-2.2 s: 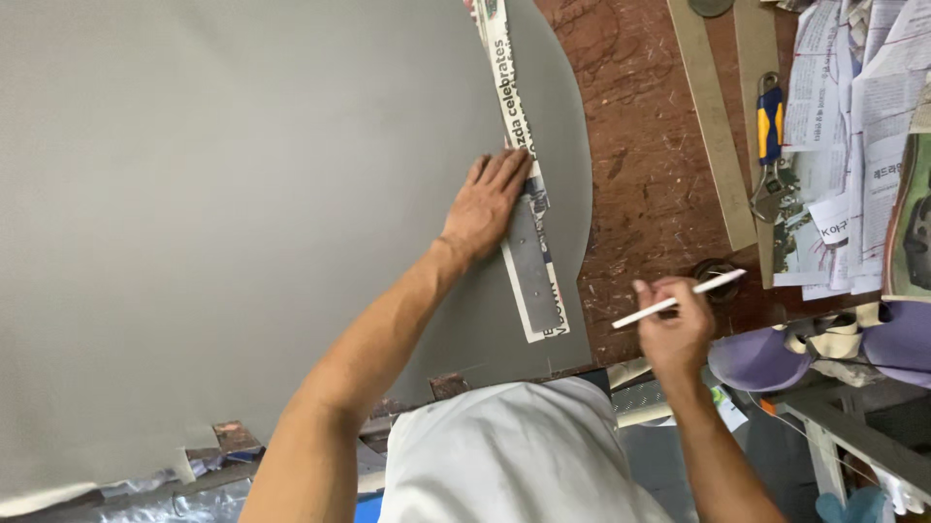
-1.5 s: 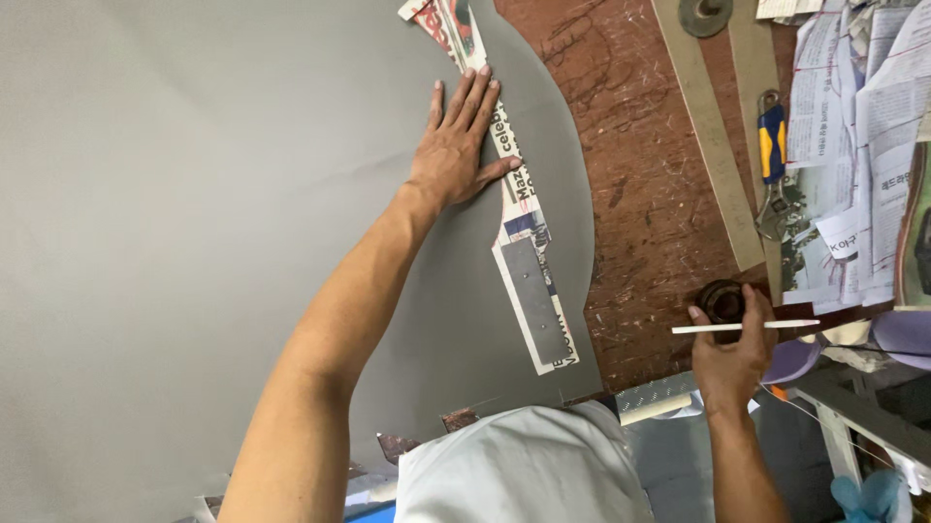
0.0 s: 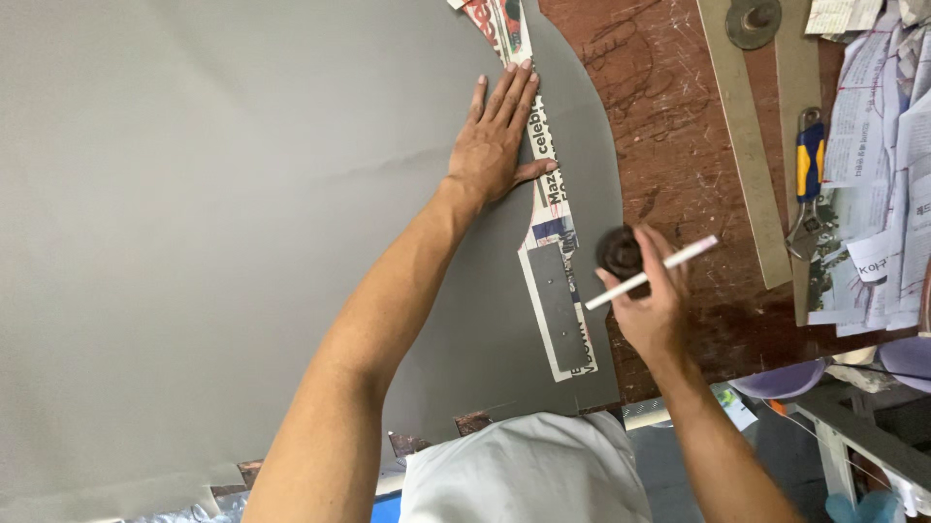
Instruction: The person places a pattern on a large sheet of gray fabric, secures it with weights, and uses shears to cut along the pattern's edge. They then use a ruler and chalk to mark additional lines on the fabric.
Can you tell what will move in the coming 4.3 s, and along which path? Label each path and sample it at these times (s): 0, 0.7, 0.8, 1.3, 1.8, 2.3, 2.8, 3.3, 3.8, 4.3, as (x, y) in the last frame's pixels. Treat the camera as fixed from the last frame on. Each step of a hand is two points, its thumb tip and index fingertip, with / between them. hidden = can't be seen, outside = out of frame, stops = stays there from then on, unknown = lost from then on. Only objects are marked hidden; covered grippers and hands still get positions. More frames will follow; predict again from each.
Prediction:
white marking pencil: (652, 273) (706, 170) (758, 130) (795, 46) (585, 57) (526, 16) (707, 105) (837, 221) (810, 177) outside
dark ring bearing weight: (624, 256) (560, 194) stops
gray metal disc weight: (752, 20) (752, 20) (752, 20) (758, 24) (534, 45) (487, 4) stops
left hand: (559, 174)/(531, 75) (520, 64)/(511, 6) (518, 61)/(509, 1) (524, 50)/outside (481, 7)/outside (483, 17)/outside (413, 172)/(417, 123) (455, 388)/(461, 360) (568, 416)/(567, 391) (588, 435)/(585, 413)
right hand: (598, 275)/(634, 232) (653, 174)/(681, 131) (700, 133)/(736, 96) (749, 56)/(783, 13) (549, 66)/(551, 31) (499, 27)/outside (666, 103)/(679, 68) (801, 215)/(807, 197) (772, 184)/(772, 166) outside

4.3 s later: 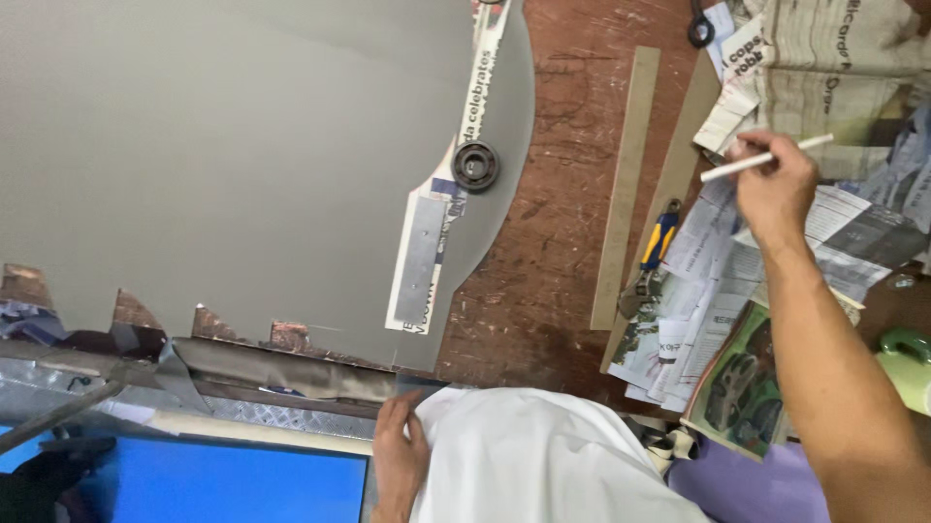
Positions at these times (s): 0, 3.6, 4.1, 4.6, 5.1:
white marking pencil: (767, 157) (148, 146) outside hidden hidden
right hand: (733, 150)/(736, 140) (111, 142)/(119, 112) outside outside outside

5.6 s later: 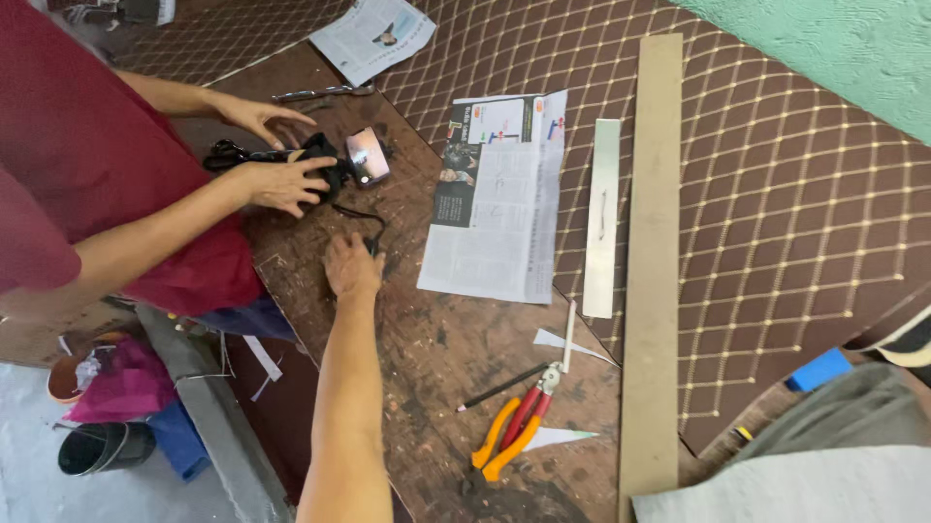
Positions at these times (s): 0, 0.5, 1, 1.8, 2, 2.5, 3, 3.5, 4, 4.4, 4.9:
black tape measure: (368, 248) outside hidden hidden hidden hidden hidden hidden hidden hidden hidden
left hand: (381, 254)/(353, 233) outside outside unknown
right hand: (714, 443)/(722, 426) outside outside unknown

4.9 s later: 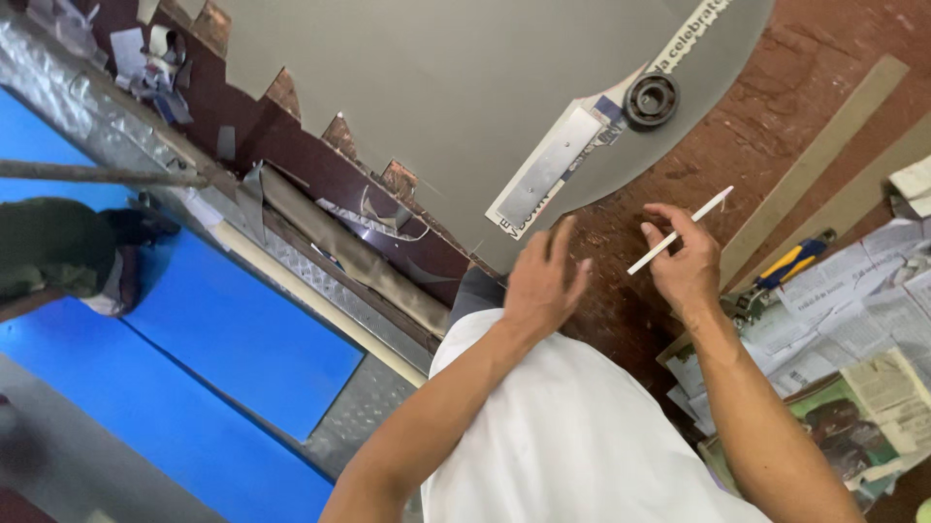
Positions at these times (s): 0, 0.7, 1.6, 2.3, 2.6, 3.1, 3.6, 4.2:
white marking pencil: (681, 230) (679, 188) (552, 256) (560, 250) (562, 249) (567, 245) (562, 240) (669, 285)
long newspaper pattern strip: (658, 68) (658, 68) (678, 96) (679, 100) (679, 98) (684, 98) (678, 99) (647, 93)
black tape measure: (516, 274) (661, 255) (661, 255) (661, 255) (661, 255) (661, 255) (661, 255) (649, 253)
left hand: (592, 266)/(570, 218) (588, 155)/(625, 128) (525, 204)/(623, 140) (546, 195)/(630, 132) (549, 192)/(635, 127) (551, 185)/(644, 120) (557, 181)/(648, 105) (527, 275)/(549, 245)
right hand: (647, 228)/(651, 208) (634, 186)/(665, 151) (511, 253)/(553, 214) (520, 246)/(568, 210) (524, 242)/(571, 207) (528, 237)/(575, 204) (527, 238)/(559, 199) (618, 277)/(670, 244)

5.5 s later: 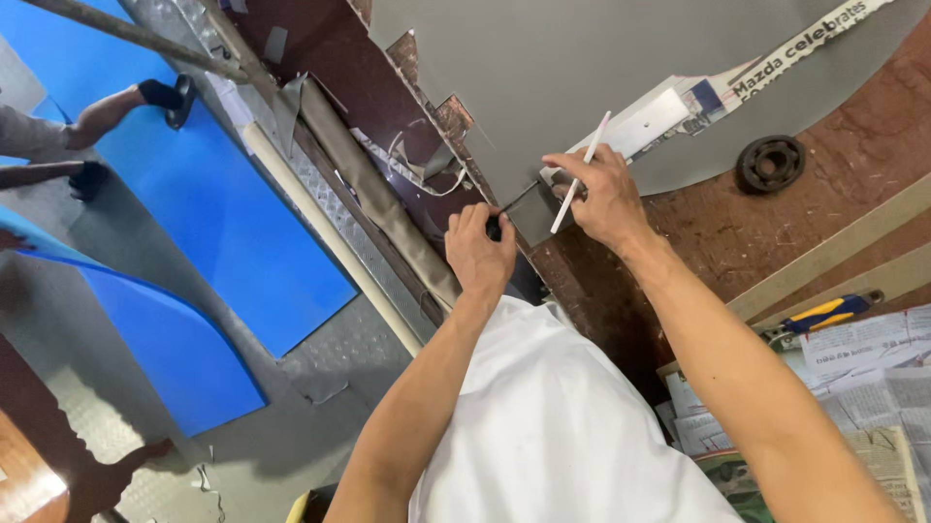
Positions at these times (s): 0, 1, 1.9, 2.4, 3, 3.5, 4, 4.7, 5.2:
white marking pencil: (580, 171) (573, 187) (603, 213) (549, 236) (554, 238) (548, 234) (548, 235) (607, 243) (598, 261)
black tape measure: (493, 227) (488, 221) (492, 224) (496, 224) (499, 227) (497, 225) (498, 226) (514, 258) (514, 257)
left hand: (505, 217)/(498, 216) (495, 214)/(494, 206) (497, 213)/(496, 205) (499, 213)/(497, 202) (500, 213)/(497, 203) (499, 214)/(497, 205) (500, 215)/(498, 203) (520, 245)/(519, 235) (520, 244)/(518, 234)
right hand: (557, 191)/(547, 162) (561, 204)/(540, 165) (581, 200)/(556, 177) (529, 231)/(521, 209) (530, 229)/(524, 211) (527, 229)/(520, 210) (527, 229)/(519, 211) (589, 232)/(591, 196) (577, 248)/(573, 225)

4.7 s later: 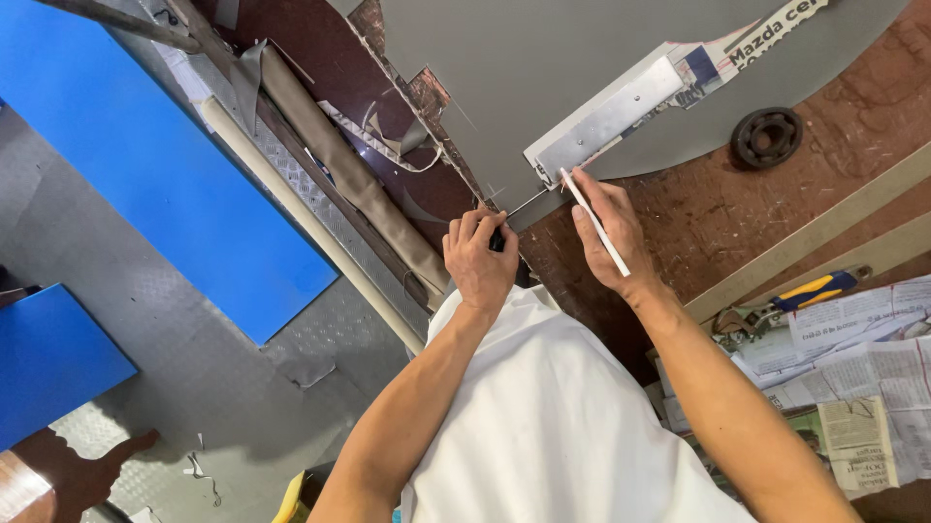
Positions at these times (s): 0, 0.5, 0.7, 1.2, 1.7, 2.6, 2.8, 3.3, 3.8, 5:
white marking pencil: (595, 222) (585, 242) (559, 262) (553, 258) (556, 256) (763, 296) (762, 305) (777, 205) (740, 259) outside
dark ring bearing weight: (765, 138) (765, 138) (765, 138) (765, 138) (765, 138) (765, 138) (765, 138) (773, 167) (753, 227) (779, 216)
gray metal disc weight: hidden hidden hidden hidden hidden hidden hidden outside outside (927, 107)
long newspaper pattern strip: (745, 49) (745, 49) (745, 49) (745, 49) (745, 49) (745, 49) (745, 49) (743, 92) (728, 108) (709, 128)
black tape measure: (498, 238) (497, 237) (498, 238) (500, 239) (501, 239) (464, 197) (475, 92) (467, 34) (467, 34) hidden
left hand: (504, 226)/(502, 216) (504, 225)/(502, 214) (505, 226)/(502, 215) (504, 226)/(502, 217) (505, 226)/(502, 216) (497, 181)/(480, 136) (518, 68)/(524, 18) (622, 149)/(662, 131) (692, 123)/(736, 109) (731, 117)/(780, 98)
right hand: (576, 211)/(577, 172) (563, 228)/(559, 204) (536, 249)/(531, 227) (531, 247)/(525, 225) (531, 244)/(525, 226) (757, 263)/(760, 240) (753, 273)/(768, 254) (724, 173)/(822, 159) (703, 223)/(781, 226) (899, 127)/outside

